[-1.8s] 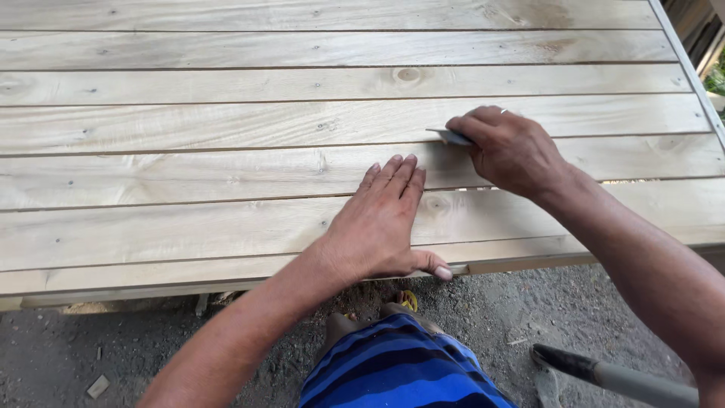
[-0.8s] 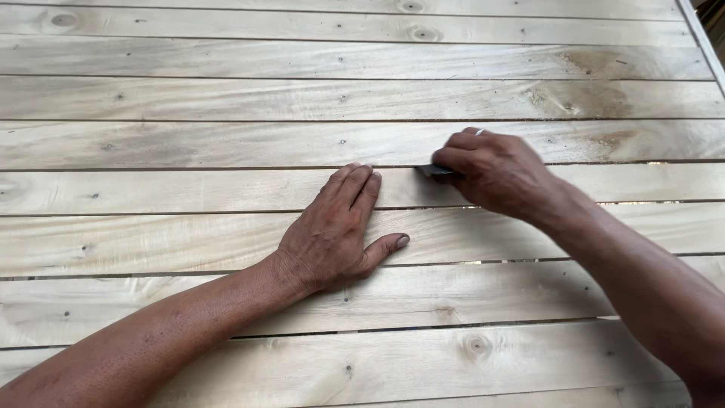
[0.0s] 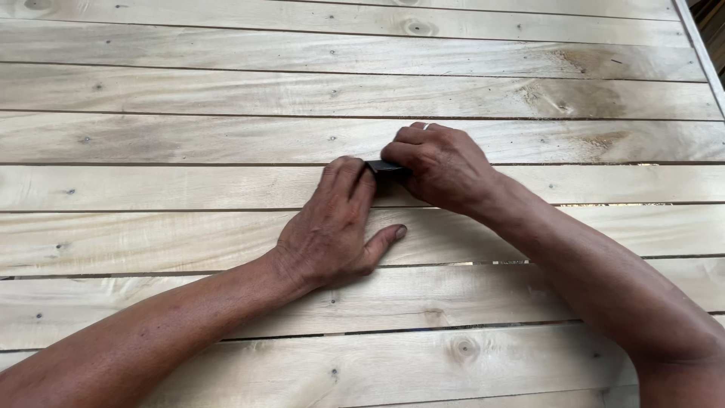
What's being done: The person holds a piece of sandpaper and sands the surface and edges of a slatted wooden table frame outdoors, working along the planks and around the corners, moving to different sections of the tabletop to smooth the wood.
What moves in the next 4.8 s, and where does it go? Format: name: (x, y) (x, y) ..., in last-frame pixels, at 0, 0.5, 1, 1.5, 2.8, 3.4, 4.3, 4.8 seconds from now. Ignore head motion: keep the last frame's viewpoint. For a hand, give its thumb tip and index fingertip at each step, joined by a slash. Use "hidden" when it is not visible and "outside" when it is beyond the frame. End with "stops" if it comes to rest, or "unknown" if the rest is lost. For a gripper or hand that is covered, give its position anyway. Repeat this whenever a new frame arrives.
dark folded sandpaper: (386, 169) (388, 168) (394, 169) (401, 173) (493, 170) (479, 167) stops
right hand: (404, 167)/(399, 160) (404, 167)/(400, 160) (409, 171)/(405, 161) (415, 175)/(404, 162) (499, 174)/(487, 159) (494, 177)/(486, 162) (488, 177)/(477, 160) (484, 176)/(476, 161)

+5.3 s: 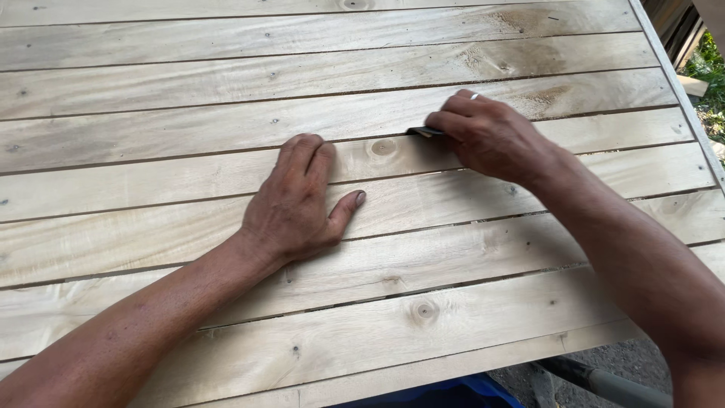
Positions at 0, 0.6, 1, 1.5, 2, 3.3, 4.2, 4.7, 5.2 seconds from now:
dark folded sandpaper: (428, 133) (458, 129) (453, 133) (444, 130) (478, 127) (443, 154) (552, 121) (578, 118) (530, 128)
left hand: (362, 199)/(332, 150) (430, 192)/(400, 146) (428, 191)/(396, 143) (431, 192)/(401, 148) (432, 193)/(398, 143) (430, 197)/(399, 144) (422, 197)/(393, 149) (508, 195)/(482, 148) (512, 192)/(487, 146)
right hand: (445, 139)/(429, 122) (475, 134)/(462, 123) (459, 130)/(450, 120) (455, 132)/(454, 128) (488, 130)/(479, 118) (451, 153)/(439, 140) (553, 121)/(547, 112) (555, 115)/(559, 109) (545, 124)/(534, 118)

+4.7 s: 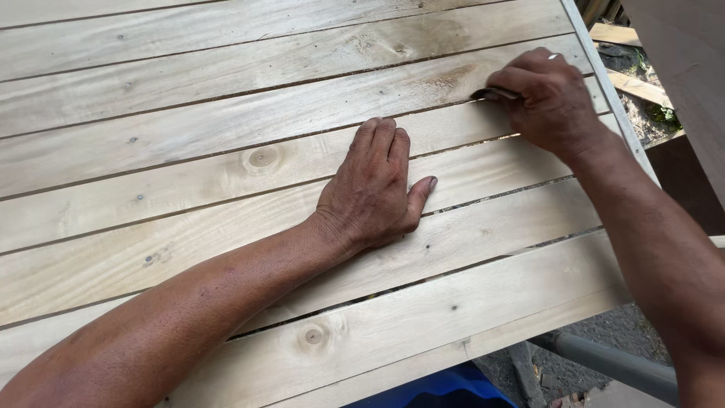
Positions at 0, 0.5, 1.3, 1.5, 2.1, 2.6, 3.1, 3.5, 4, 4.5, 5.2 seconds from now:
dark folded sandpaper: (493, 94) (445, 109) (476, 113) (448, 117) (469, 118) (437, 128) (469, 113) (462, 102) (443, 105) (435, 97) (421, 104)
left hand: (422, 186)/(392, 137) (423, 183)/(393, 135) (433, 193)/(402, 138) (434, 195)/(403, 140) (437, 198)/(410, 142) (441, 205)/(410, 144) (441, 204)/(412, 142) (429, 194)/(405, 148) (408, 184)/(381, 128) (407, 189)/(385, 133) (383, 182)/(375, 128)
right hand: (470, 93)/(473, 86) (460, 104)/(446, 98) (476, 107)/(465, 100) (460, 110)/(443, 105) (476, 110)/(467, 103) (459, 117)/(456, 112) (477, 107)/(461, 106) (436, 93)/(437, 92) (426, 142)/(419, 96) (417, 132)/(416, 99) (415, 126)/(423, 88)

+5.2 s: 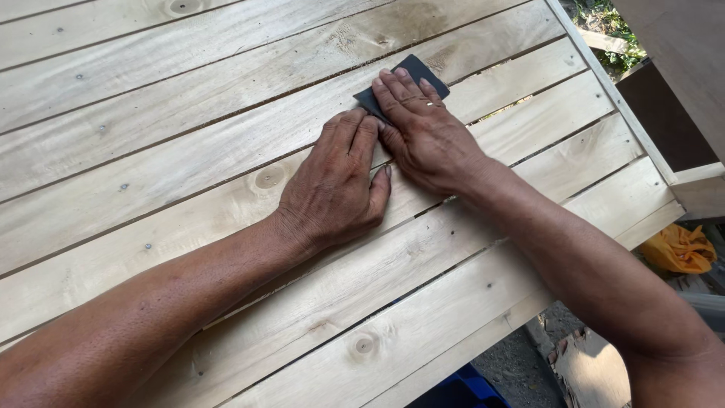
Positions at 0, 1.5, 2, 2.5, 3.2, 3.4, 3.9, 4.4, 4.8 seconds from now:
dark folded sandpaper: (402, 87) (429, 69) (386, 90) (454, 59) (437, 59) (434, 84) (436, 72) (440, 76) (443, 63)
left hand: (384, 173)/(366, 119) (386, 178)/(363, 126) (383, 179)/(364, 133) (387, 179)/(362, 131) (392, 179)/(366, 131) stops
right hand: (401, 110)/(400, 70) (410, 94)/(422, 47) (382, 122)/(379, 76) (422, 95)/(421, 61) (416, 92)/(421, 56) (408, 104)/(409, 70) (415, 99)/(421, 61) (416, 106)/(418, 69) (422, 104)/(423, 64)

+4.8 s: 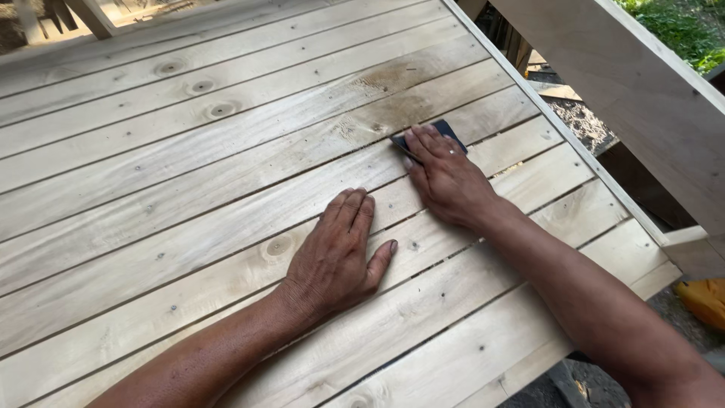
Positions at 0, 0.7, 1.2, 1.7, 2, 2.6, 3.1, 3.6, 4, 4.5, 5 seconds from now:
dark folded sandpaper: (429, 142) (426, 139) (430, 172) (418, 142) (426, 134) (440, 139) (435, 157) (406, 146) (394, 156) (415, 165) (448, 143)
left hand: (389, 246)/(362, 198) (395, 246)/(369, 196) (404, 255)/(387, 197) (406, 252)/(387, 196) (406, 253)/(389, 196) (406, 253)/(389, 194) (408, 253)/(391, 196) (405, 238)/(350, 176) (405, 236)/(352, 174) (391, 229)/(355, 170) (390, 227)/(361, 171)
right hand: (413, 175)/(414, 142) (405, 170)/(413, 138) (405, 190)/(402, 155) (401, 173)/(405, 141) (413, 164)/(417, 139) (425, 167)/(426, 138) (411, 171)/(414, 137) (391, 181)/(392, 149) (380, 189)/(379, 152) (394, 191)/(394, 159) (416, 160)/(431, 131)

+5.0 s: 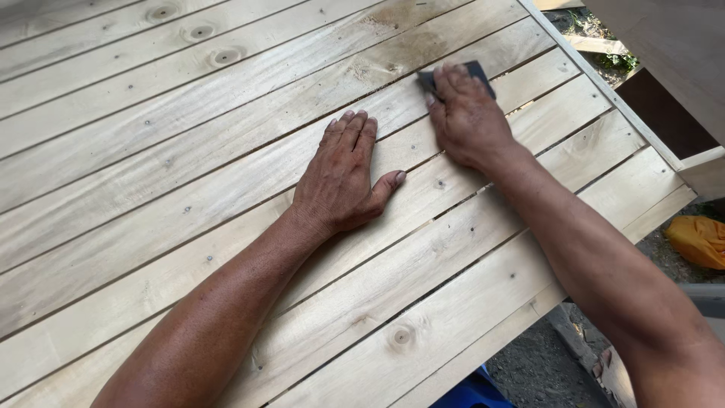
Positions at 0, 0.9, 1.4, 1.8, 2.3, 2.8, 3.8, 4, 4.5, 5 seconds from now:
dark folded sandpaper: (457, 82) (407, 118) (393, 69) (354, 70) (347, 47) (369, 83) (435, 19) (363, 78) (400, 58) (354, 59)
left hand: (401, 173)/(367, 117) (406, 170)/(375, 96) (390, 136)/(346, 94) (386, 125)/(327, 81) (385, 120)/(323, 81) (385, 121)/(319, 80) (408, 142)/(359, 95) (404, 141)/(354, 90) (394, 128)/(341, 87) (382, 117)/(314, 84)
right hand: (424, 101)/(437, 71) (390, 141)/(388, 95) (365, 90)/(365, 61) (323, 102)/(318, 62) (326, 80)/(321, 42) (346, 102)/(337, 65) (399, 45)/(401, 22) (363, 95)/(350, 57) (381, 74)/(372, 45) (336, 90)/(330, 43)

